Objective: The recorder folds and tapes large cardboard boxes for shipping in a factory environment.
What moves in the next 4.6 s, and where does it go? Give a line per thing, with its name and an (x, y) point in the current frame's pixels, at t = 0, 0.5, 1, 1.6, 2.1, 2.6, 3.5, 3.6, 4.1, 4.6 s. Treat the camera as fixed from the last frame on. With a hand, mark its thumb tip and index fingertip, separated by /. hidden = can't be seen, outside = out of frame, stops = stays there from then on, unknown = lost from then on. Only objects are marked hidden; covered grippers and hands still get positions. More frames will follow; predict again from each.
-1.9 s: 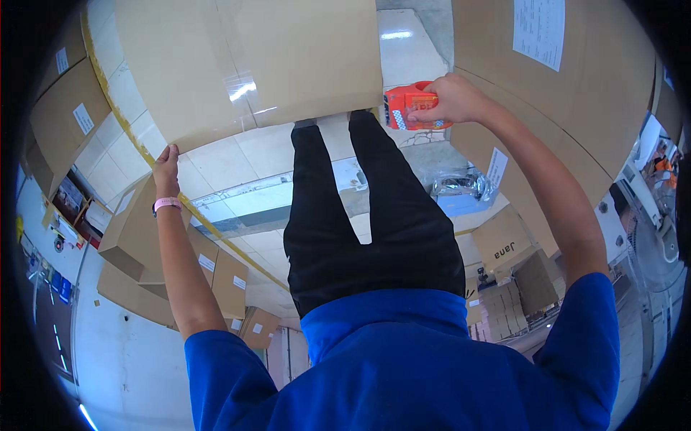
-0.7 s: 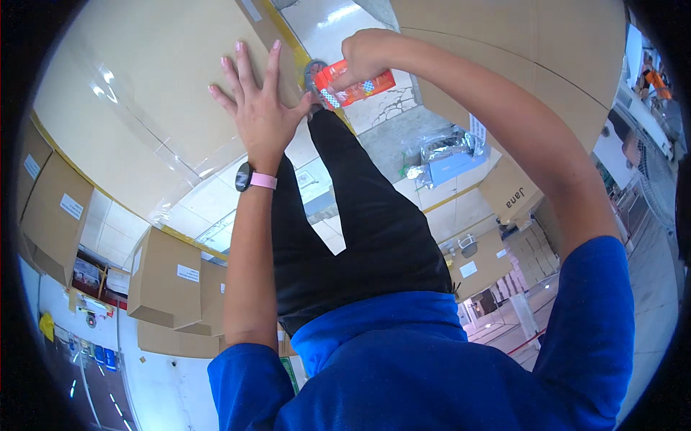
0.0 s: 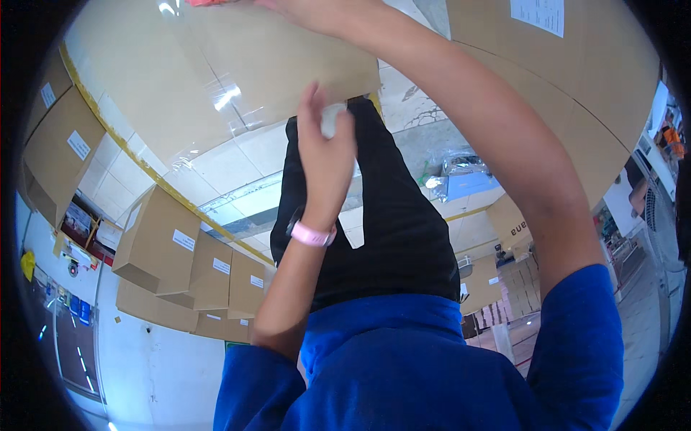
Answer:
large taped cardboard box: (221, 65) (218, 70) (244, 72) (246, 72) (252, 44) (244, 27) (236, 9) outside (218, 1) (218, 1)
red tape dispenser: (213, 2) outside outside outside outside outside outside outside outside (662, 116)
left hand: (343, 108)/(317, 84) (259, 122)/(280, 121) (245, 113)/(272, 115) (187, 152)/(207, 143) (185, 154)/(174, 142) (185, 155)/(177, 149) (181, 145)/(194, 147) (177, 148)/(190, 147) (176, 170)/(162, 157) (264, 197)/(251, 170)
right hand: outside (337, 94)/(349, 89) (342, 44)/(335, 52) (264, 122)/(286, 127) (233, 107)/(224, 104) (386, 97)/(417, 74) (353, 72)/(391, 70) (334, 58)/(386, 30) outside (662, 118)/(664, 126)

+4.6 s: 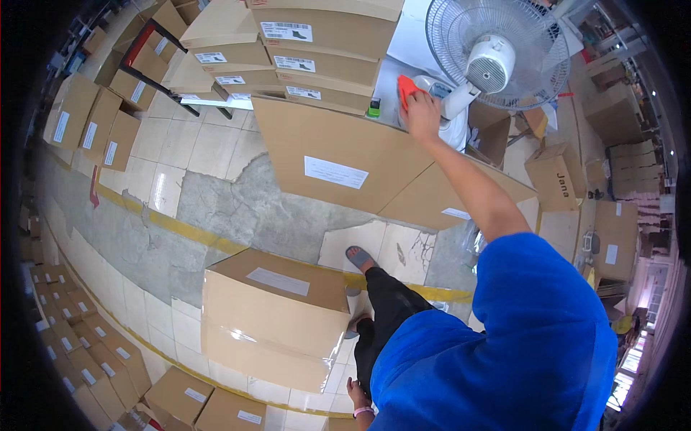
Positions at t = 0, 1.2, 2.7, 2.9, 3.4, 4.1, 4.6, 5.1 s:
large taped cardboard box: (275, 318) (274, 313) outside outside outside outside outside outside
left hand: (355, 380)/(347, 375) (287, 385)/(286, 385) outside outside outside outside outside outside
right hand: (404, 107)/(412, 101) (289, 314)/(292, 298) outside outside outside outside outside outside

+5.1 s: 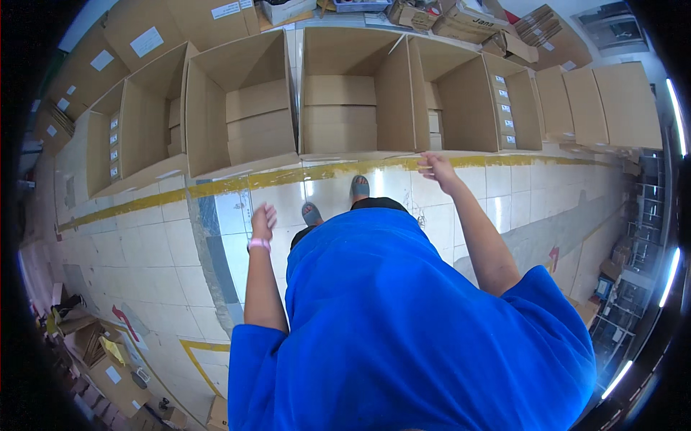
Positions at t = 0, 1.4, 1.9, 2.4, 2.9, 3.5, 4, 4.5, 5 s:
left hand: (264, 203)/(267, 201) (245, 320)/(247, 312) (229, 271)/(234, 266) (270, 301)/(270, 295) (301, 348)/(300, 339) (372, 379)/(369, 372) (390, 389)/(387, 384) (386, 420)/(386, 414) outside/(390, 422)
right hand: (427, 158)/(420, 157) (381, 319)/(377, 315) (320, 358)/(318, 352) (281, 379)/(279, 374) (290, 401)/(288, 398) (313, 419)/(312, 414) outside outside outside

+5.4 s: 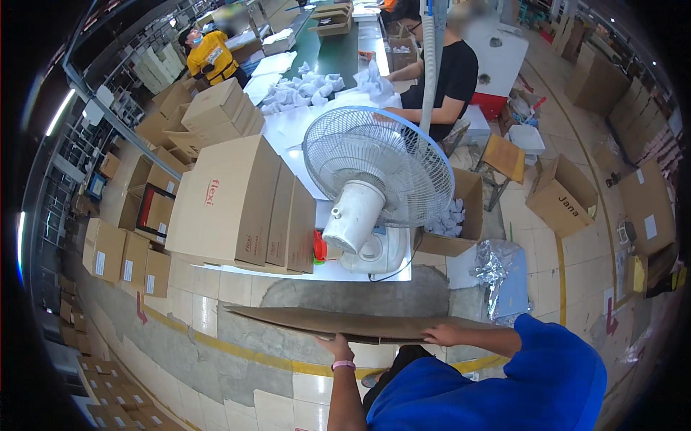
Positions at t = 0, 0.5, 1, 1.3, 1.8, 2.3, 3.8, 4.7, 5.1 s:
red tape dispenser: (322, 246) (322, 246) (322, 246) (322, 246) (322, 246) (322, 246) (322, 246) (319, 256) (310, 308)
large folding cardboard box with white labels: (362, 325) (334, 349) (294, 373) (292, 361) (293, 369) (291, 363) (291, 378) (306, 357) (307, 359)
left hand: (338, 332)/(315, 332) (306, 370)/(292, 365) outside/(279, 429) outside (352, 411)/(345, 404) (311, 379)/(303, 377) (214, 403)/(210, 400) (265, 344)/(254, 336) (269, 343)/(256, 335)
right hand: (422, 342)/(419, 332) (398, 319)/(406, 317) (296, 335)/(304, 332) (276, 332)/(285, 328) (282, 329)/(290, 327) (288, 324)/(297, 323) (283, 371)/(281, 356) (315, 259)/(317, 251) (332, 246)/(334, 240)

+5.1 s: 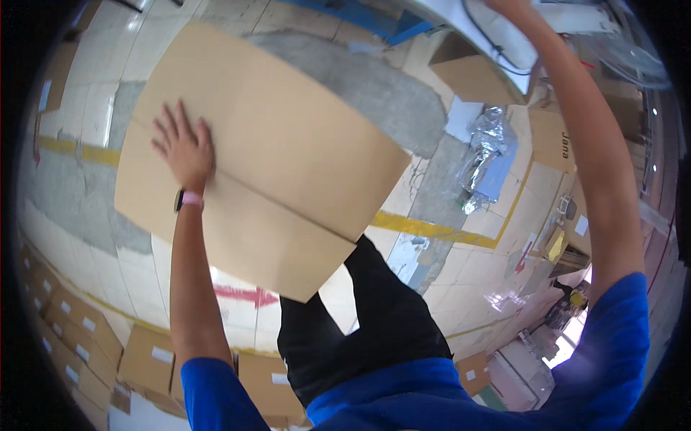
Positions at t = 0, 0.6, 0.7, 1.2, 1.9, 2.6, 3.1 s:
red tape dispenser: (375, 36) (277, 199) (272, 204) (287, 204) (299, 227) (304, 229) (288, 212)
left hand: (198, 122)/(175, 102) (202, 117)/(178, 97) (197, 121)/(176, 100) (267, 210)/(260, 211) (280, 251)/(261, 236) (281, 223)/(285, 223) (258, 194)/(262, 194)
right hand: outside (300, 217)/(294, 201) (292, 222)/(286, 209) (307, 225)/(298, 200) (309, 232)/(303, 219) (319, 236)/(309, 219) (297, 221)/(298, 210)

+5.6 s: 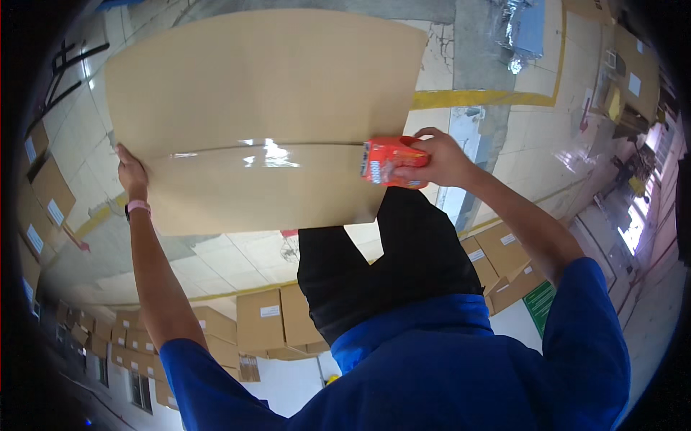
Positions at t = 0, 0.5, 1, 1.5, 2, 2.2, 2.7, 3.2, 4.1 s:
red tape dispenser: (395, 162) (381, 161) (373, 163) (420, 162) (411, 154) (415, 158) (416, 156) (402, 150) (441, 144)
large folding cardboard box with white labels: (265, 129) (240, 136) (243, 139) (244, 131) (265, 125) (265, 122) (263, 122) (261, 123) (249, 132)
left hand: (120, 142)/(127, 153) (88, 163)/(98, 170) (321, 133)/(302, 92) (322, 129)/(302, 90) (387, 153)/(395, 117) (381, 147)/(391, 117) unknown
right hand: (399, 178)/(397, 156) (383, 176)/(387, 154) (377, 180)/(388, 160) (422, 176)/(428, 161) (414, 164)/(422, 154) (420, 167)/(426, 159) (422, 171)/(426, 160) (401, 155)/(414, 149) (431, 139)/(450, 144)

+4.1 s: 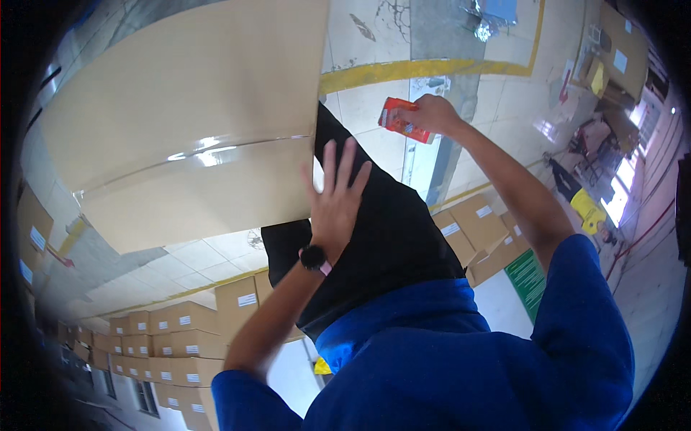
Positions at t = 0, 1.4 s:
red tape dispenser: (407, 120) (293, 267)
left hand: (352, 191)/(360, 163) (284, 271)/(292, 255)
right hand: (394, 115)/(420, 119) (296, 280)/(301, 257)

